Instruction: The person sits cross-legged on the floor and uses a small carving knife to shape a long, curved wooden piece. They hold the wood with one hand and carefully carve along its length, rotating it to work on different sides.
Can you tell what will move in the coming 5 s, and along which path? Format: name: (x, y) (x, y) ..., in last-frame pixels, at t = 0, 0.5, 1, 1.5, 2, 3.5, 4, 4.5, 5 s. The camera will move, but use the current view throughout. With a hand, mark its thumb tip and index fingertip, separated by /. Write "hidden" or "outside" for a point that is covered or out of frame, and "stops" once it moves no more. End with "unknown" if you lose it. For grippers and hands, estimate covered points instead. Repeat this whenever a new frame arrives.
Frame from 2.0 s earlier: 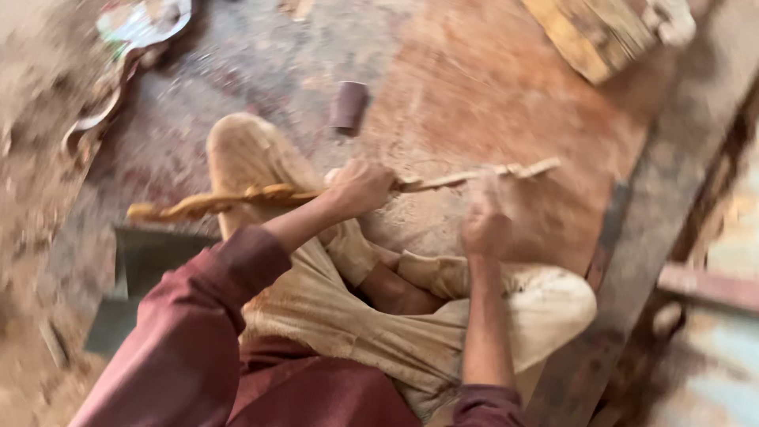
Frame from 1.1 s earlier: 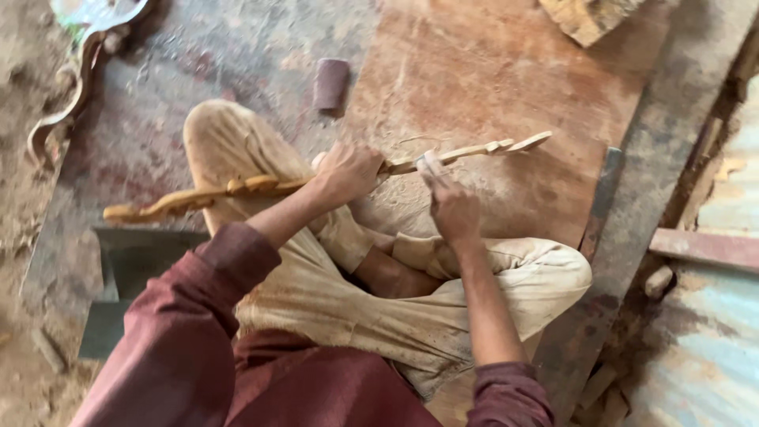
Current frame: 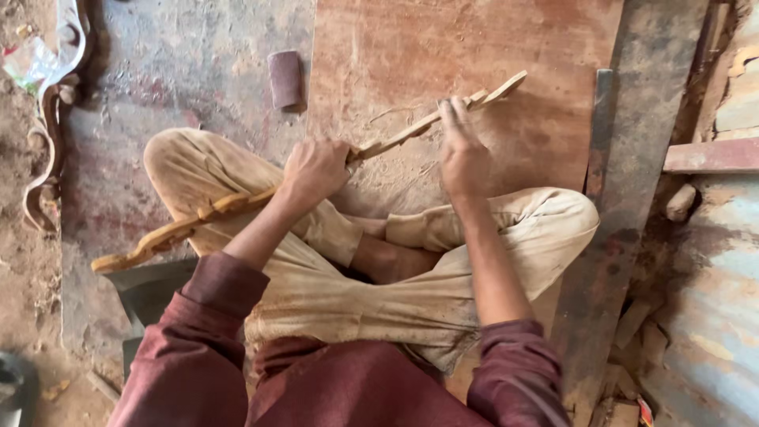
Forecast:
long curved carved wooden piece: (338, 160) (348, 159) (359, 166) (346, 165) (356, 155) (326, 164) (335, 161) (334, 157) (329, 155)
small folded gray sandpaper: (451, 109) (448, 119) (540, 143) (403, 154) (395, 160) hidden (363, 124) (376, 152) (369, 136)
left hand: (354, 159)/(344, 160) (350, 167)/(350, 160) (368, 174)/(358, 171) (360, 173)/(350, 163) (353, 160)/(364, 149) (347, 165)/(355, 152) (339, 166)/(347, 155) (343, 164)/(343, 147) (339, 165)/(336, 152)
right hand: (453, 135)/(445, 113) (441, 155)/(436, 144) (539, 135)/(555, 120) (402, 154)/(391, 131) (404, 150)/(406, 118) (372, 165)/(360, 125) (373, 174)/(358, 131) (370, 168)/(359, 123) (363, 164)/(354, 123)

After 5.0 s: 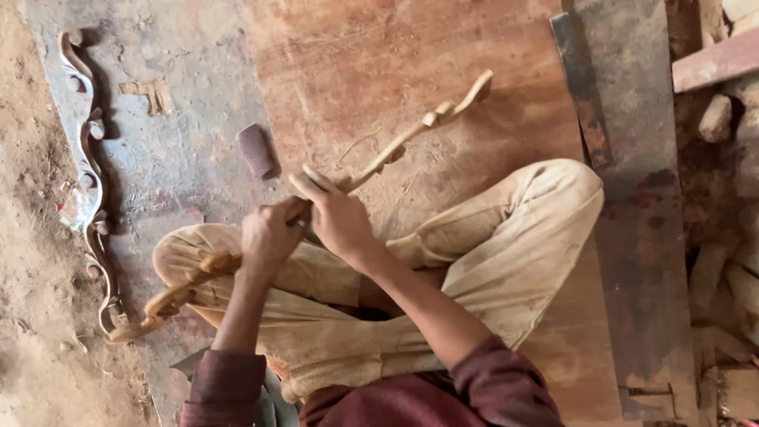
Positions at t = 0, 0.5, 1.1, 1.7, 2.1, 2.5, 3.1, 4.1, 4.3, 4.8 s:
small folded gray sandpaper: (314, 183) (316, 194) (311, 182) (325, 196) (327, 195) (326, 190) (313, 179) (324, 207) (314, 183) (328, 204)
right hand: (320, 209)/(293, 178) (328, 211)/(304, 179) (321, 210)/(298, 177) (325, 210)/(302, 169) (327, 206)/(304, 171) (327, 205)/(303, 172) (321, 206)/(293, 173) (340, 210)/(306, 180) (337, 210)/(303, 183) (345, 205)/(310, 179)

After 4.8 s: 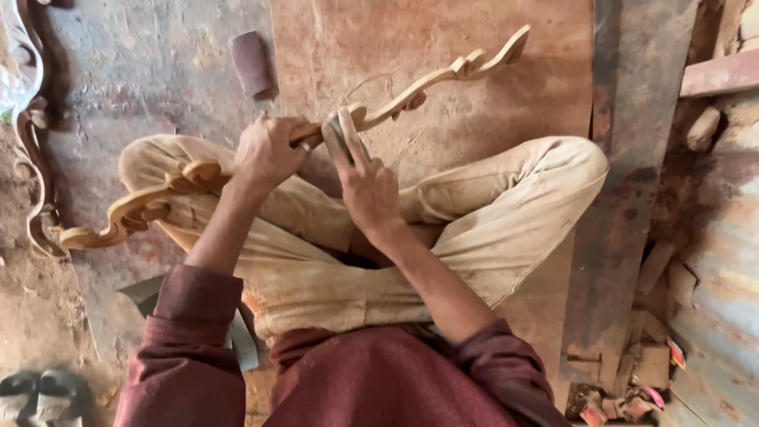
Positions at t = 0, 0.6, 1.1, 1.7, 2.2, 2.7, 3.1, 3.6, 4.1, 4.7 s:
long curved carved wooden piece: (304, 132) (307, 122) (305, 127) (311, 127) (324, 126) (332, 131) (329, 130) (336, 129) stops
small folded gray sandpaper: (340, 136) (336, 100) (363, 112) (367, 114) (338, 97) (350, 101) (354, 120) (355, 100) (372, 131) (351, 110)
left hand: (309, 132)/(311, 118) (319, 129)/(314, 126) (321, 133)/(315, 123) (320, 136)/(313, 125) (325, 140)/(326, 127) (321, 141)/(328, 138) (328, 139)/(329, 130) (329, 137)/(333, 135) (320, 144)/(327, 134) (324, 134)/(329, 135)
right hand: (358, 142)/(326, 103) (357, 130)/(320, 91) (360, 135)/(348, 105) (367, 115)/(371, 96) (328, 95)/(339, 88) (339, 99)/(347, 105) (338, 102)/(351, 109) (345, 101)/(356, 107) (348, 121)/(364, 129) (341, 108)/(358, 115)

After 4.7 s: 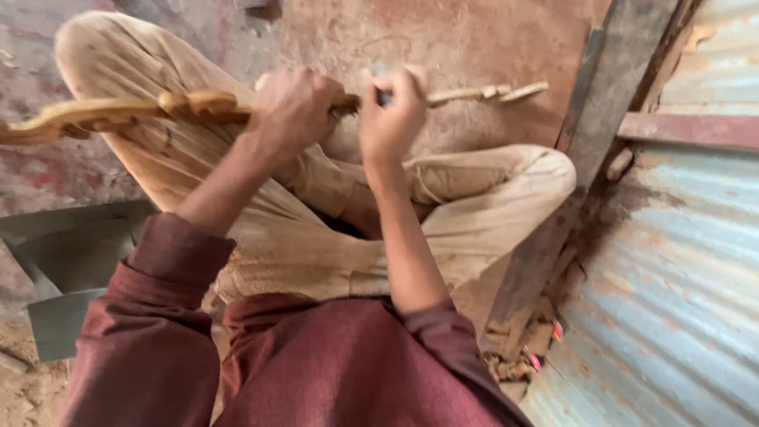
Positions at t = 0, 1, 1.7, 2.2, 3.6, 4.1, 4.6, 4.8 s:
small folded gray sandpaper: (382, 88) (381, 117) (406, 122) (390, 130) (395, 130) (394, 119) (381, 124) (429, 126)
left hand: (327, 100)/(330, 102) (321, 115)/(324, 105) (325, 112)/(337, 102) (333, 114)/(331, 104) (318, 108)/(318, 108) (320, 112)/(323, 104) (326, 107)/(329, 97) (318, 111)/(311, 109)
right hand: (370, 82)/(388, 95) (362, 98)/(378, 105) (390, 119)/(403, 120) (383, 104)/(382, 81) (379, 120)/(378, 96) (381, 117)/(386, 93) (380, 121)/(382, 101) (423, 113)/(430, 94)

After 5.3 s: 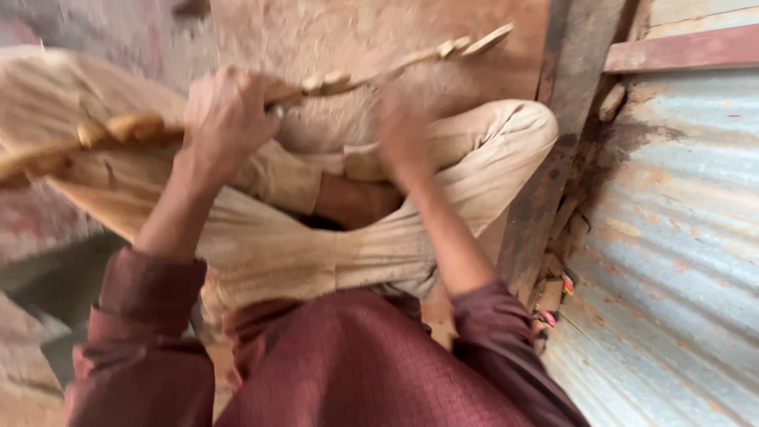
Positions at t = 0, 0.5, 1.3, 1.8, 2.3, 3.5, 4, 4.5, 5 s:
small folded gray sandpaper: (378, 92) (372, 82) (401, 68) (377, 87) (356, 93) (386, 79) (389, 80) (376, 84) (369, 96)
right hand: (397, 94)/(401, 53) (402, 88)/(414, 56) (389, 109)/(390, 79) (384, 115)/(378, 103) (387, 110)/(373, 73) (389, 110)/(379, 94) (389, 109)/(381, 66) (387, 104)/(372, 88) (374, 121)/(358, 86)

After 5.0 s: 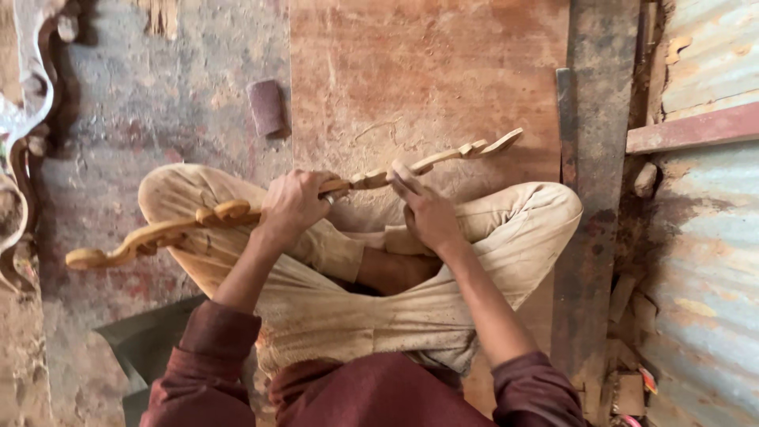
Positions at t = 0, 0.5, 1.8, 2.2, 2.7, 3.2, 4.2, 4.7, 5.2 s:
long curved carved wooden piece: (330, 186) (328, 187) (324, 187) (326, 189) (323, 185) (323, 188) (227, 84) (177, 91) (237, 139)
small folded gray sandpaper: (403, 181) (409, 190) (418, 169) (429, 161) (416, 168) (447, 155) (381, 203) (429, 204) (426, 151)
left hand: (330, 195)/(339, 181) (336, 194)/(332, 183) (324, 193)/(333, 179) (329, 193)/(330, 180) (331, 197)/(330, 178) (325, 196)/(329, 179) (222, 81)/(240, 73) (172, 102)/(128, 87) (318, 145)/(257, 116)
right hand: (410, 201)/(394, 175) (409, 193)/(395, 167) (414, 180)/(410, 159) (419, 182)/(427, 160) (412, 185)/(409, 175) (437, 160)/(440, 140) (378, 210)/(382, 177) (405, 209)/(428, 177) (430, 162)/(426, 138)

